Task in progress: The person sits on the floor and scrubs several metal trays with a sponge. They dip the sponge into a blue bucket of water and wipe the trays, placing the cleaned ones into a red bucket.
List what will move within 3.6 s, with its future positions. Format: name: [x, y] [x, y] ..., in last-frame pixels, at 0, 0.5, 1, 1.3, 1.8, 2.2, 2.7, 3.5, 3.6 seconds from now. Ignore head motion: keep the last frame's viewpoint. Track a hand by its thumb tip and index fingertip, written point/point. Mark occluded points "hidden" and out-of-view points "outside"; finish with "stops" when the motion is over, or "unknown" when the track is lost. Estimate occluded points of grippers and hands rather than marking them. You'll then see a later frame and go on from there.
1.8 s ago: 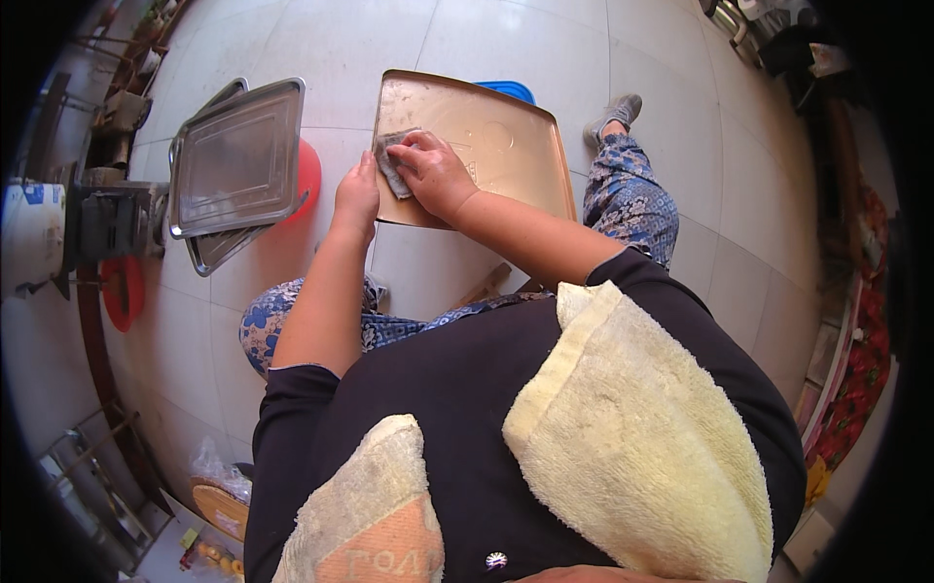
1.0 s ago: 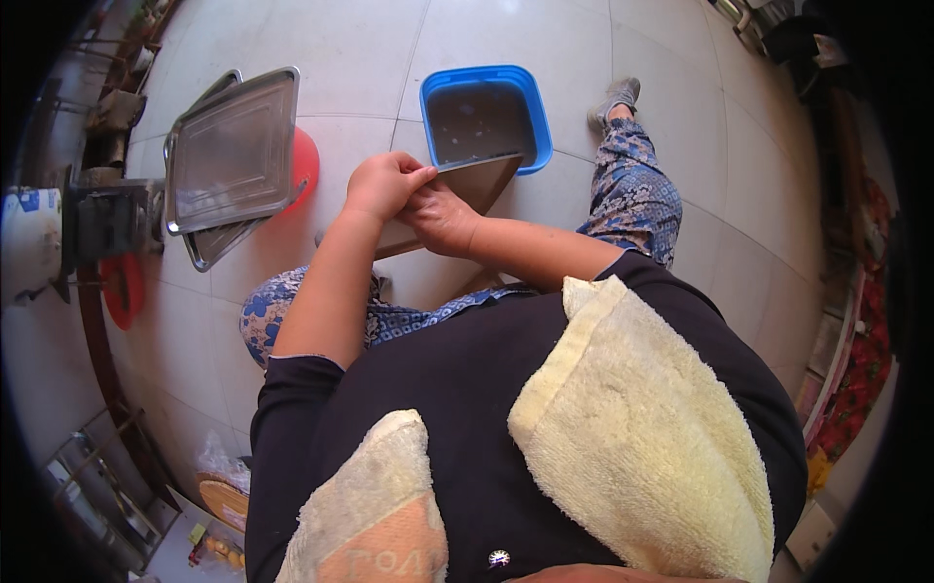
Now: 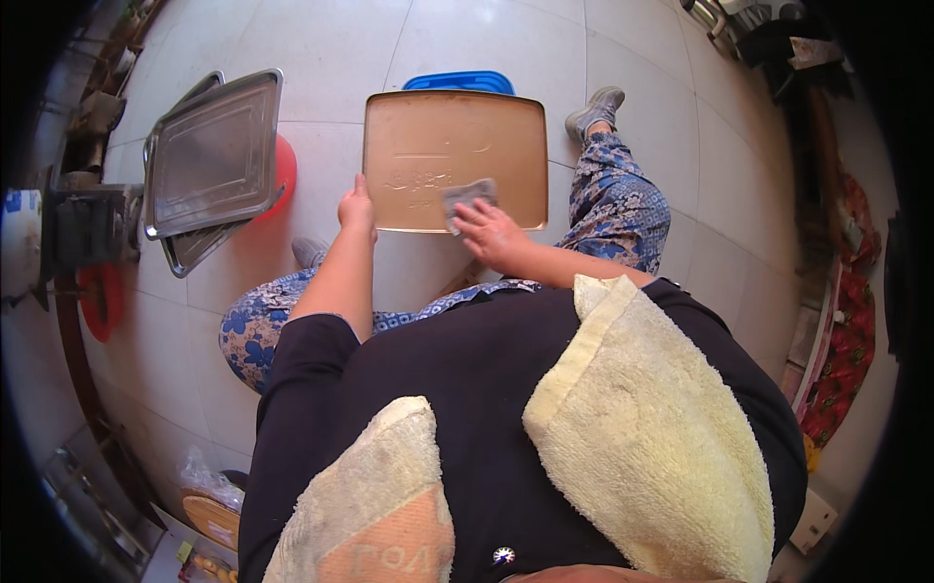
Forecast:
golden baking tray: [455, 160] [478, 153] [481, 149] [484, 150] stops
gray scouring sponge: [468, 203] [407, 143] [410, 154] [411, 142] [418, 148] [444, 128] [465, 156] [403, 116] [385, 120]
left hand: [360, 176]/[373, 185] [424, 223]/[421, 213] [439, 227]/[435, 224] [443, 231]/[438, 226] [427, 209]/[420, 204] [415, 191]/[415, 186] [416, 189]/[417, 187] [424, 180]/[394, 178] [422, 183]/[395, 183]
right hand: [472, 234]/[458, 213] [421, 173]/[400, 148] [427, 180]/[404, 158] [423, 173]/[403, 150] [438, 163]/[424, 142] [443, 131]/[445, 119] [467, 161]/[469, 157] [419, 132]/[407, 115] [401, 144]/[387, 127]

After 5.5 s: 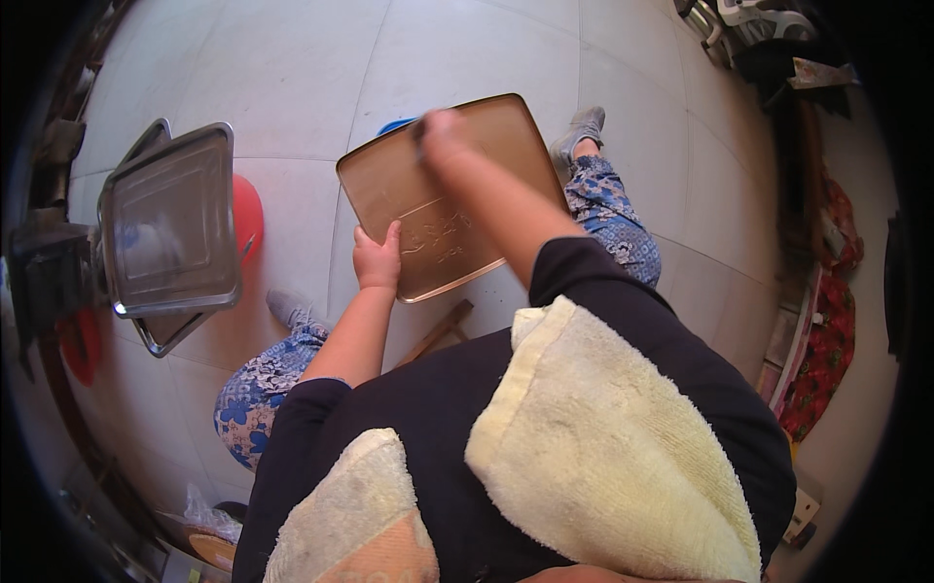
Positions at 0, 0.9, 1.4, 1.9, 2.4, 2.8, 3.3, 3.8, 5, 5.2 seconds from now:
gray scouring sponge: [420, 137] [358, 170] [508, 108] [422, 146] [400, 190] [481, 126] [413, 135] [375, 150] [397, 236] [477, 208]
left hand: [398, 221]/[370, 225] [401, 224]/[371, 225] [401, 223]/[371, 223] [394, 221]/[368, 221] [391, 216]/[367, 219] [392, 216]/[368, 219] [394, 218]/[368, 225] [395, 217]/[371, 223] [358, 193]/[378, 191] [352, 194]/[367, 195]
right hand: [433, 116]/[431, 126] [381, 197]/[360, 182] [514, 124]/[510, 112] [433, 168]/[430, 150] [420, 214]/[412, 193] [486, 144]/[486, 130] [431, 154]/[419, 136] [395, 173]/[385, 151] [417, 260]/[391, 241] [496, 226]/[481, 200]

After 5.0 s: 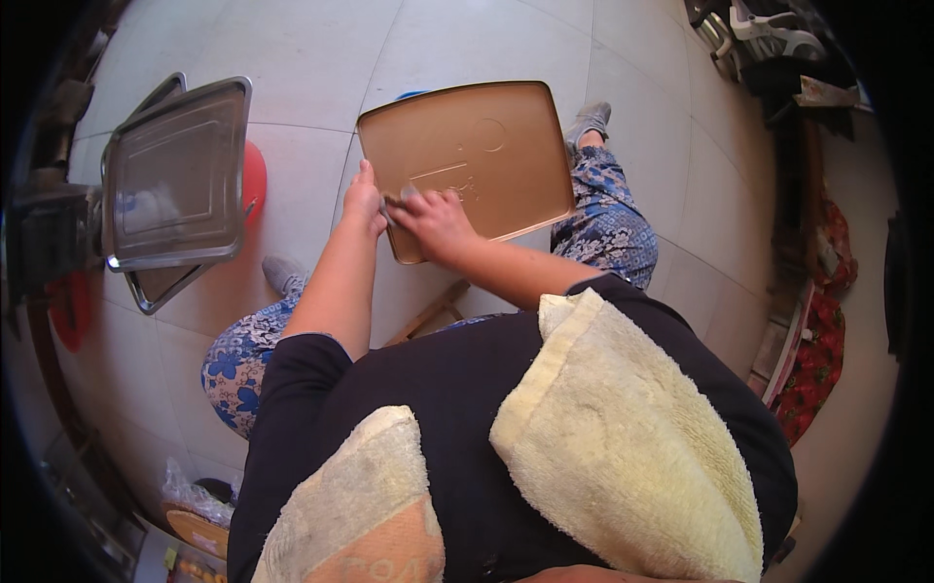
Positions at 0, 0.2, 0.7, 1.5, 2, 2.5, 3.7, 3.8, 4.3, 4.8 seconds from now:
golden baking tray: [467, 168] [463, 167] [468, 165] [462, 169] [463, 167] [456, 159] [361, 152] [353, 158] [366, 166] [370, 178]
gray scouring sponge: [400, 206] [481, 185] [361, 145] [433, 105] [366, 124] [513, 138] [455, 139] [448, 143] [447, 124] [253, 136]
left hand: [364, 161]/[383, 163] [358, 162]/[372, 165] [373, 163]/[377, 176] [372, 168]/[376, 181] [371, 167]/[370, 183] [361, 161]/[367, 172] [286, 182]/[282, 181] [279, 190]/[273, 186] [300, 211]/[273, 169] [300, 213]/[265, 159]
right hand: [418, 231]/[394, 211] [498, 204]/[485, 177] [382, 166]/[374, 145] [448, 128]/[440, 104] [385, 151]/[378, 126] [509, 159]/[517, 143] [467, 155]/[461, 138] [459, 160]/[453, 147] [454, 133]/[451, 125] [269, 171]/[251, 150]

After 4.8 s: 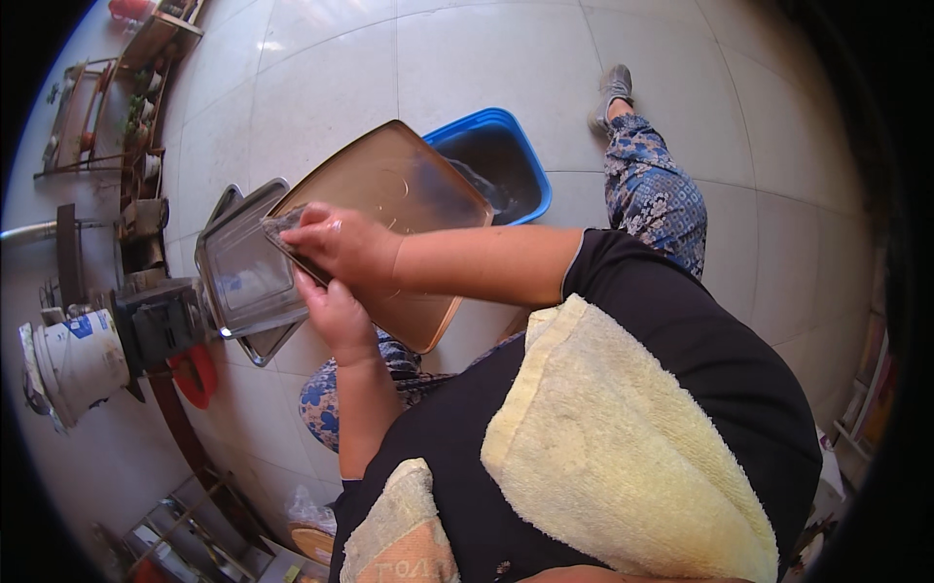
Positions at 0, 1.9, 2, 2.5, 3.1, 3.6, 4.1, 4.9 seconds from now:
gray scouring sponge: [283, 230] [446, 167] [464, 183] [474, 161] [391, 117] [290, 215] [423, 306] [501, 171]
left hand: [336, 272]/[302, 241] [349, 280]/[322, 250] [348, 282]/[322, 251] [328, 266]/[315, 247] [319, 263]/[296, 246] [296, 264]/[301, 233] [314, 258]/[322, 241] [314, 254]/[320, 239]
right hand: [303, 250]/[286, 240] [459, 172]/[445, 163] [481, 176]/[469, 170] [484, 158]/[484, 157] [391, 121]/[394, 111] [315, 242]/[296, 238] [446, 316]/[435, 318] [501, 178]/[495, 172]

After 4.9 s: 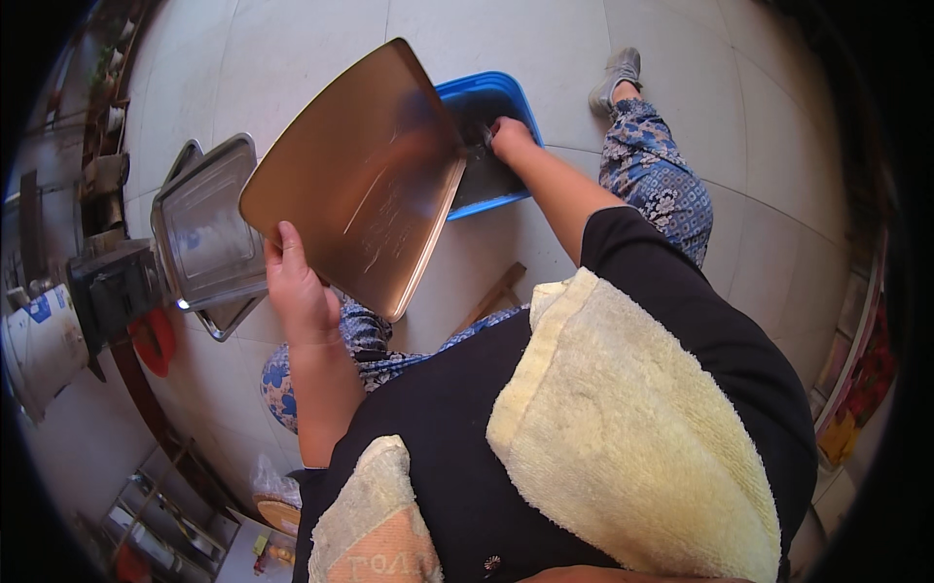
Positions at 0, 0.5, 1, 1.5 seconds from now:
gray scouring sponge: [490, 136] [383, 132] [404, 151] [406, 216]
right hand: [489, 143]/[483, 135] [392, 143]/[390, 124] [416, 178]/[402, 161] [422, 220]/[409, 208]

